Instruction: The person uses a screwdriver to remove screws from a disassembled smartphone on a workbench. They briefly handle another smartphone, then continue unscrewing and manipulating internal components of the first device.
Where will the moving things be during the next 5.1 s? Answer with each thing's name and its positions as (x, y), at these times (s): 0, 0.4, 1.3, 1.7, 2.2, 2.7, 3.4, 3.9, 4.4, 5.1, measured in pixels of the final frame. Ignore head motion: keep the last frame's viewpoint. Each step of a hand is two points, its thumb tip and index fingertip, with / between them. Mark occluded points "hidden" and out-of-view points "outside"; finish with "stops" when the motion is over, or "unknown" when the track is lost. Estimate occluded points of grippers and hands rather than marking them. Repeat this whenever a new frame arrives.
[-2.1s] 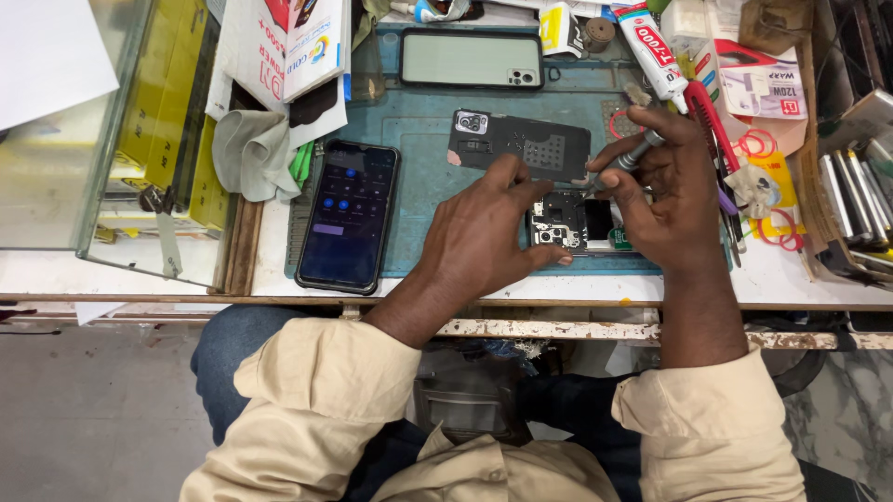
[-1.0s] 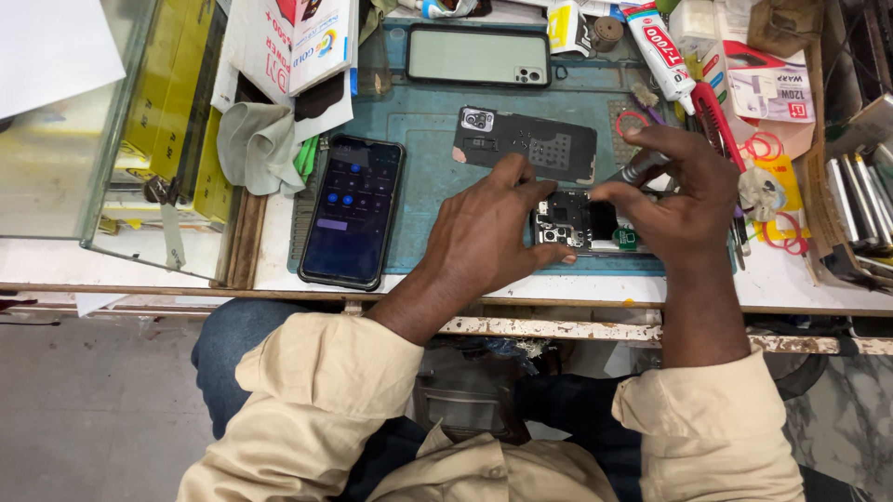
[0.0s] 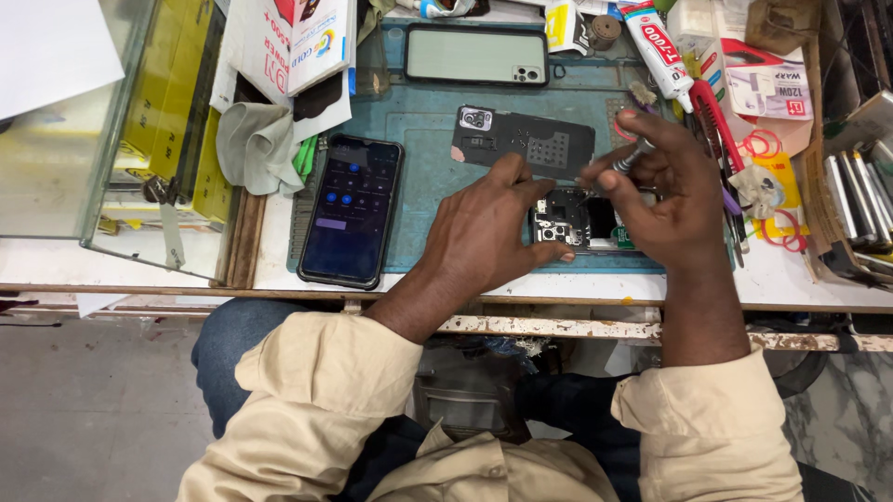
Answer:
grey precision screwdriver: (624, 162) (627, 165) (629, 129) (595, 138) (614, 158) (614, 163) (616, 158) (658, 163) (666, 220) (640, 221)
left hand: (565, 264)/(545, 190) (566, 265)/(546, 189) (568, 267)/(548, 190) (566, 267)/(548, 190) (547, 202)/(533, 186) (541, 191)/(537, 191) (551, 204)/(549, 200) (562, 229)/(557, 179) (568, 259)/(564, 177) (566, 260)/(562, 185)
right hand: (598, 176)/(628, 125) (597, 179)/(627, 115) (611, 141)/(651, 112) (595, 145)/(624, 127) (606, 162)/(649, 139) (606, 164)/(649, 135) (603, 169)/(644, 117) (636, 168)/(685, 119) (643, 226)/(703, 185) (615, 229)/(658, 187)

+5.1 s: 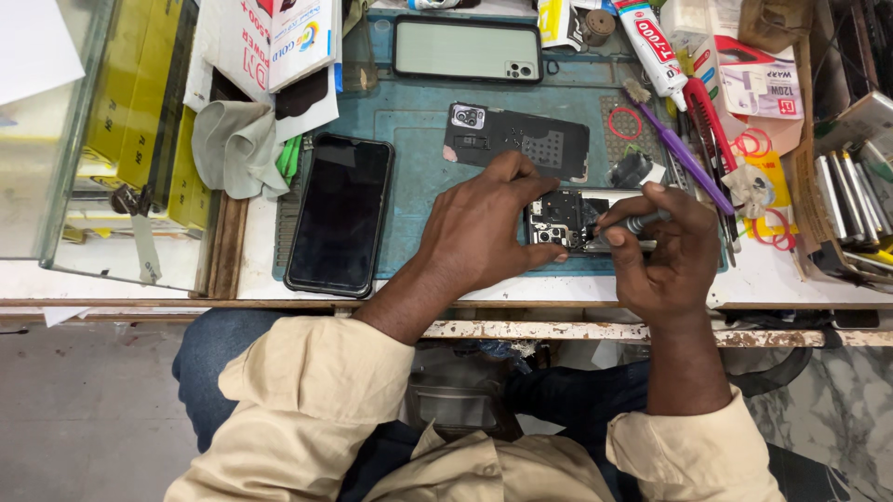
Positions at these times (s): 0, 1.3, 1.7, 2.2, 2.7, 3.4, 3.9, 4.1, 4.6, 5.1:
grey precision screwdriver: (632, 224) (624, 235) (618, 227) (626, 218) (597, 104) (603, 117) (595, 133) (595, 134) (596, 132) (604, 133)
left hand: (557, 264)/(552, 186) (558, 263)/(553, 187) (557, 263)/(552, 185) (559, 262)/(548, 187) (558, 219)/(524, 189) (528, 193)/(523, 160) (530, 191)/(524, 189) (530, 192)/(521, 191) (528, 187)/(527, 180) (530, 188)/(529, 181)
right hand: (606, 232)/(651, 190) (606, 245)/(639, 190) (608, 242)/(649, 176) (608, 239)/(641, 174) (574, 121)/(608, 49) (584, 129)/(632, 69) (578, 140)/(620, 77) (580, 139)/(625, 75) (580, 142)/(624, 74) (586, 142)/(641, 81)

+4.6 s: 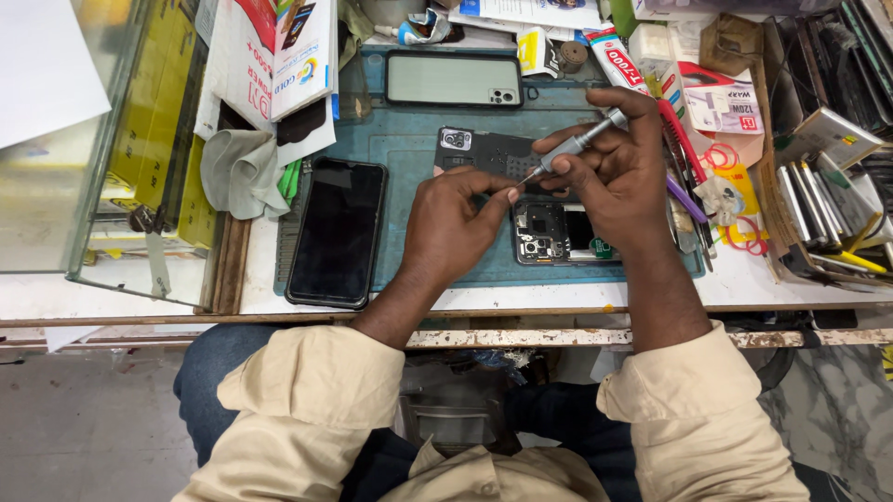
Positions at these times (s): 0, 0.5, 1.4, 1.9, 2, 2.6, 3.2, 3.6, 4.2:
left hand: (514, 198)/(513, 192) (516, 198)/(515, 193) (521, 197)/(520, 195) (515, 196)/(524, 195) (515, 195)/(525, 194) (518, 196)/(522, 198) (517, 195)/(524, 194) (521, 197)/(527, 198) (531, 239)/(511, 147)
right hand: (558, 155)/(594, 95) (564, 155)/(608, 100) (558, 165)/(594, 102) (570, 155)/(615, 97) (566, 158)/(609, 99) (548, 173)/(586, 112) (562, 160)/(608, 104) (563, 164)/(603, 110) (550, 172)/(582, 110)

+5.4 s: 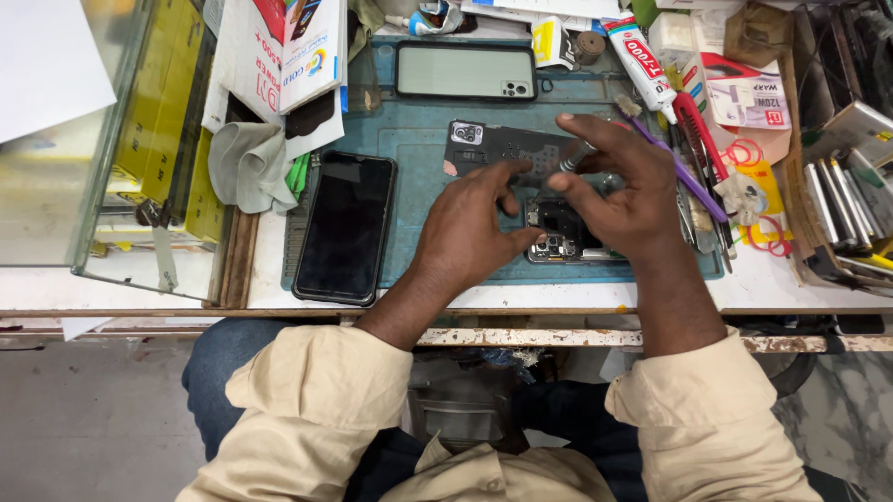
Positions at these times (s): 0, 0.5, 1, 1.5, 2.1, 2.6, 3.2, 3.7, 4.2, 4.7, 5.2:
grey precision screwdriver: (571, 162) (571, 162) (572, 161) (605, 137) (585, 132) (580, 152) (585, 152) (587, 153) (600, 216) (577, 228) (570, 226)
left hand: (538, 241)/(525, 165) (541, 242)/(529, 185) (535, 232)/(522, 192) (520, 218)/(504, 198) (515, 217)/(505, 196) (519, 193)/(508, 190) (523, 197)/(520, 194) (537, 207)/(531, 199) (530, 224)/(527, 196) stops
right hand: (555, 178)/(566, 117) (551, 181)/(566, 116) (545, 182)/(564, 116) (576, 151)/(620, 90) (572, 143)/(601, 113) (572, 161)/(609, 114) (569, 161)/(614, 108) (568, 164)/(606, 107) (574, 227)/(607, 175) (553, 238)/(573, 185) (557, 244)/(565, 184)

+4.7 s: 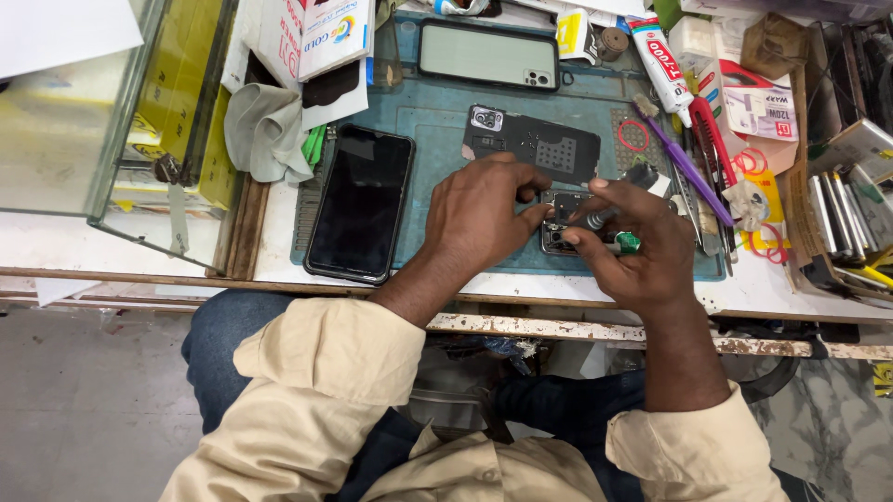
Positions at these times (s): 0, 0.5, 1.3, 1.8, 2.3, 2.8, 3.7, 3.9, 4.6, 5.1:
grey precision screwdriver: (597, 219) (589, 217) (598, 220) (601, 217) (631, 194) (597, 121) (603, 140) stops
left hand: (542, 216)/(540, 188) (540, 213)/(538, 186) (544, 212)/(542, 185) (544, 212)/(540, 187) (548, 212)/(531, 181) (544, 202)/(527, 174) (534, 186)/(538, 166) (536, 185)/(539, 179) stops
right hand: (569, 228)/(599, 175) (572, 235)/(590, 174) (577, 231)/(610, 171) (583, 228)/(606, 168) (610, 198)/(655, 142) (583, 131)/(610, 80) (599, 137)/(638, 87) (599, 136)/(638, 86) (596, 153)/(632, 100) (598, 151)/(636, 100)

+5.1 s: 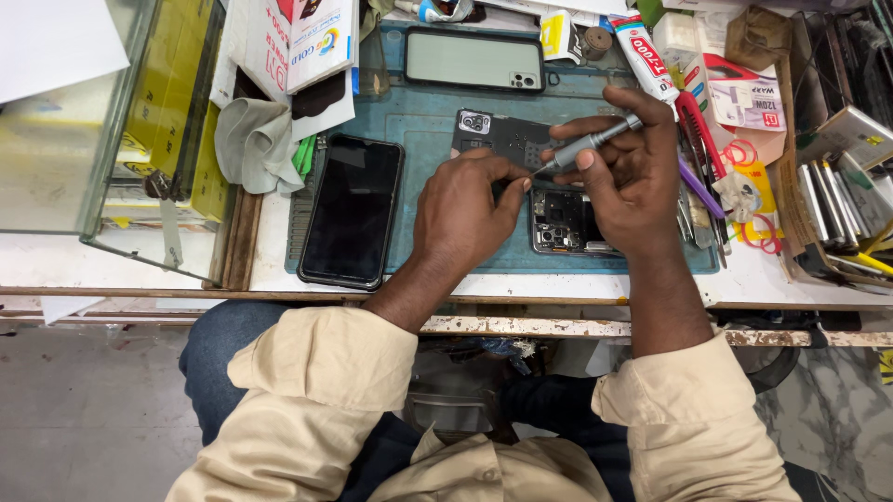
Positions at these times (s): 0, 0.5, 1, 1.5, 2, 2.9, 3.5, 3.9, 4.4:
grey precision screwdriver: (586, 145) (588, 146) (607, 184) (602, 189) (589, 197) (575, 201) (589, 199) stops
left hand: (523, 186)/(522, 184) (525, 186)/(527, 182) (528, 206)/(529, 186) (529, 208)/(529, 189) (529, 209)/(528, 191) (529, 208)/(529, 186) (534, 209)/(533, 188) stops
right hand: (580, 151)/(613, 99) (574, 151)/(618, 94) (588, 191)/(625, 142) (584, 197)/(620, 148) (567, 206)/(594, 157) (559, 215)/(571, 152) (558, 216)/(586, 149) (556, 218)/(586, 148) (567, 221)/(591, 146)

